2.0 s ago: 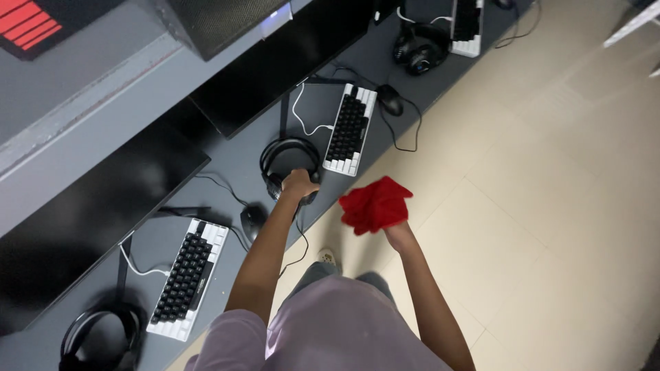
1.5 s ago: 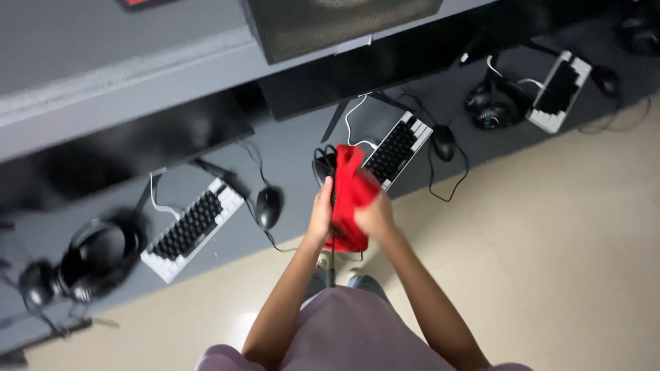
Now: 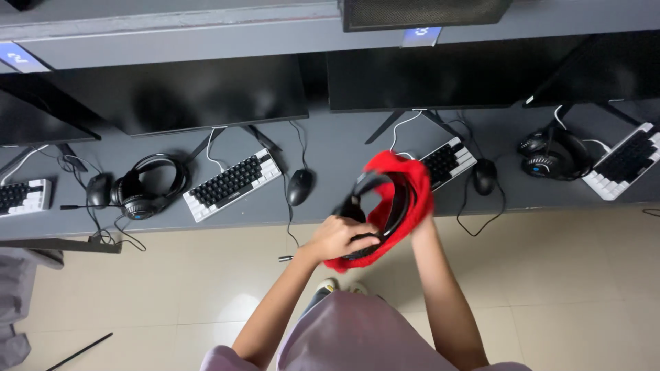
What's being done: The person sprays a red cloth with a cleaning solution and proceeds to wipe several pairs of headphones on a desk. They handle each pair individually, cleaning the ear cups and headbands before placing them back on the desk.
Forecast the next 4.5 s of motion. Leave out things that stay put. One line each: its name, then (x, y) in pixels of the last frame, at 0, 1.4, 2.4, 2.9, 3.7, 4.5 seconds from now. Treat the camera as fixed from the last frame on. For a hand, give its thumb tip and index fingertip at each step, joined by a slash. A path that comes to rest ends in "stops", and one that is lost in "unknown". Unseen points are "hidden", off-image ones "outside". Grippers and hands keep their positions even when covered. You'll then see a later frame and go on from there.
red cloth: (408, 196) (415, 192) (371, 209) (368, 228) (412, 209) (378, 204)
black headphones: (373, 214) (374, 172) (354, 177) (368, 189) (370, 193) (387, 167)
left hand: (374, 241)/(373, 232) (370, 203)/(368, 187) (341, 194)/(341, 183) (342, 194)/(346, 189) (329, 187)/(368, 199) (360, 192)/(353, 171)
right hand: (393, 167)/(389, 172) (401, 167)/(392, 175) (369, 188)/(360, 195) (373, 202)/(352, 196) (420, 182)/(407, 180) (359, 189)/(356, 180)

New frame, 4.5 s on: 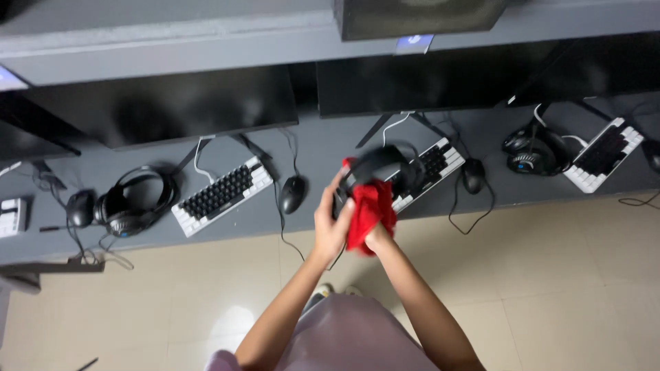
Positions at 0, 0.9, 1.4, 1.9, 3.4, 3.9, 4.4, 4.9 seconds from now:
red cloth: (370, 211) (403, 200) (371, 204) (362, 216) (427, 241) (404, 243) (428, 260) (417, 273)
black headphones: (377, 177) (370, 201) (357, 216) (336, 227) (360, 186) (187, 255) stops
black headphones: (536, 150) (536, 150) (536, 150) (536, 150) (536, 150) (536, 150) (536, 150) (393, 182)
left hand: (352, 202)/(344, 180) (361, 204)/(347, 190) (355, 231)/(348, 203) (350, 241)/(342, 216) (379, 203)/(367, 178) (384, 232)/(388, 215) (441, 236)/(441, 229) (382, 211)/(387, 190)
right hand: (350, 198)/(347, 188) (395, 196)/(394, 184) (359, 211)/(356, 186) (360, 211)/(355, 202) (451, 248)/(440, 229) (430, 244)/(413, 227) (437, 265)/(426, 250) (435, 276)/(421, 254)

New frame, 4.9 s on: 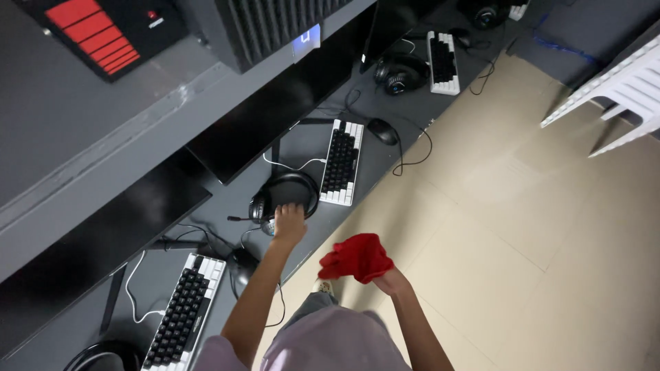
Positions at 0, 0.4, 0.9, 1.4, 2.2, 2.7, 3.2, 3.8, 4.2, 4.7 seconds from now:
red cloth: (357, 259) (342, 259) (327, 255) (321, 255) (329, 219) (346, 247) (311, 239) (323, 270) (325, 285) (324, 296)
black headphones: (284, 201) (273, 211) (281, 255) (282, 241) (310, 253) (303, 237) (269, 231) (288, 242) (308, 246) (323, 245)
left hand: (307, 225)/(299, 206) (294, 236)/(287, 223) (303, 247)/(310, 238) (273, 241)/(296, 229) (288, 259)/(299, 263) (249, 261)/(250, 248) (297, 240)/(296, 228) (291, 256)/(285, 247) (313, 275)/(298, 267) (322, 276)/(305, 267)
right hand: (369, 251)/(352, 240) (349, 248)/(331, 249) (317, 260)/(313, 238) (313, 268)/(307, 245) (312, 191)/(299, 203) (342, 216)/(327, 235) (303, 248)/(304, 233) (322, 249)/(317, 237) (317, 257)/(303, 261) (313, 241)/(302, 240)

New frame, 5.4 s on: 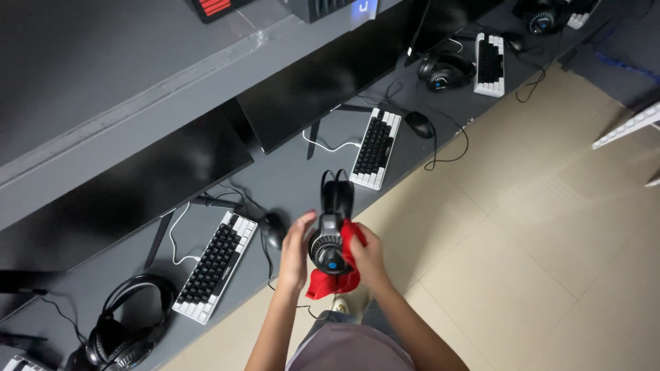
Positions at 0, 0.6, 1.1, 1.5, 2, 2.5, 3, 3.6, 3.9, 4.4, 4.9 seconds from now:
red cloth: (339, 270) (370, 238) (327, 236) (320, 263) (373, 216) (337, 223) (329, 228) (325, 233) (339, 222) (341, 217) (359, 246)
black headphones: (333, 227) (312, 222) (322, 198) (314, 205) (295, 209) (287, 213) (296, 222) (305, 217) (306, 225) (316, 228) (308, 220)
left hand: (304, 223)/(315, 216) (291, 232)/(302, 231) (312, 220)/(310, 213) (310, 220)/(307, 214) (314, 219)/(306, 219) (330, 237)/(314, 223) (333, 251)/(322, 234) (338, 251)/(328, 233) (343, 248)/(334, 227) (342, 263)/(339, 247) (339, 247)/(333, 227)
right hand: (348, 233)/(345, 224) (383, 215)/(378, 206) (328, 222)/(321, 214) (316, 251)/(319, 222) (378, 217)/(379, 199) (340, 217)/(330, 204) (342, 236)/(326, 223) (337, 238)/(322, 222) (339, 227)/(332, 214) (351, 225)/(348, 222) (363, 229)/(358, 220)

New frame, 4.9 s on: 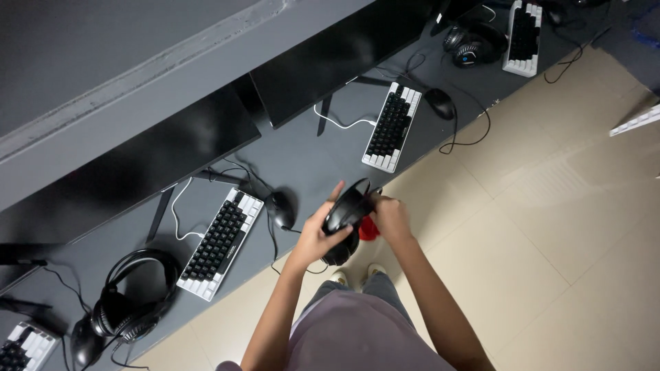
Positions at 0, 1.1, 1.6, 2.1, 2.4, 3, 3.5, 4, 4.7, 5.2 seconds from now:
red cloth: (368, 228) (397, 205) (406, 206) (412, 218) (428, 239) (409, 237) (388, 207) (386, 216) (427, 176) (428, 212)
black headphones: (346, 220) (316, 177) (191, 300) stops
black headphones: (473, 44) (473, 44) (473, 44) (473, 44) (473, 44) (365, 150) (365, 179) (375, 173) (471, 223) (412, 200)
left hand: (350, 229)/(346, 208) (333, 182)/(330, 165) (391, 199)/(396, 196) (419, 163)/(418, 164) (393, 178)/(396, 174) (350, 187)/(356, 164) (351, 187)/(361, 173) (361, 187)/(370, 175) (419, 243)/(414, 222) (338, 207)/(338, 194)
right hand: (374, 211)/(370, 201) (422, 197)/(417, 189) (428, 200)/(421, 194) (421, 223)/(408, 209) (423, 225)/(423, 205) (420, 223)/(408, 209) (380, 215)/(376, 188) (386, 237)/(385, 215) (395, 168)/(378, 169) (429, 172)/(409, 189)

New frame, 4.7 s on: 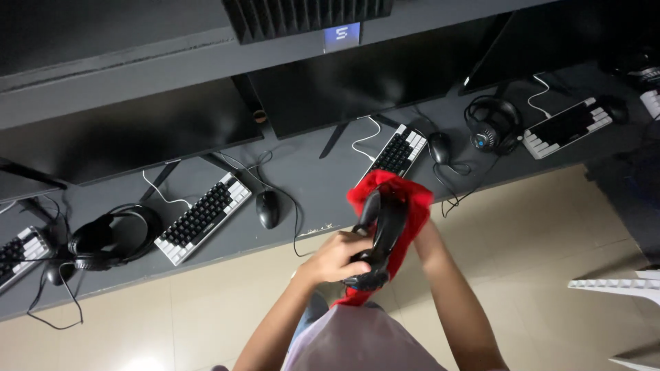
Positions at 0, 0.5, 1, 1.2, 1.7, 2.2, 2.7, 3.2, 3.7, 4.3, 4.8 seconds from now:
red cloth: (404, 211) (391, 242) (394, 241) (367, 245) (380, 257) (368, 274) (352, 247) (382, 243) (385, 226) (356, 236) (392, 219)
black headphones: (377, 237) (357, 211) (350, 193) (360, 171) (366, 209) (380, 221) (408, 175) (347, 174) (256, 143) (256, 144) (270, 161)
left hand: (369, 266)/(376, 248) (310, 217)/(315, 206) (365, 239)/(361, 215) (328, 210)/(341, 198) (353, 253)/(346, 238) (357, 257)/(346, 244) (326, 210)/(320, 206) (314, 219)/(331, 219) (294, 204)/(290, 194) (332, 212)/(322, 197) (335, 208)/(323, 203)
right hand: (376, 197)/(361, 194) (401, 206)/(379, 217) (366, 218)/(372, 205) (342, 245)/(347, 218) (346, 265)/(343, 216) (342, 242)/(322, 231) (339, 240)/(345, 225) (365, 231)/(370, 218) (368, 217)/(375, 206) (336, 227)/(330, 214) (397, 218)/(399, 191)

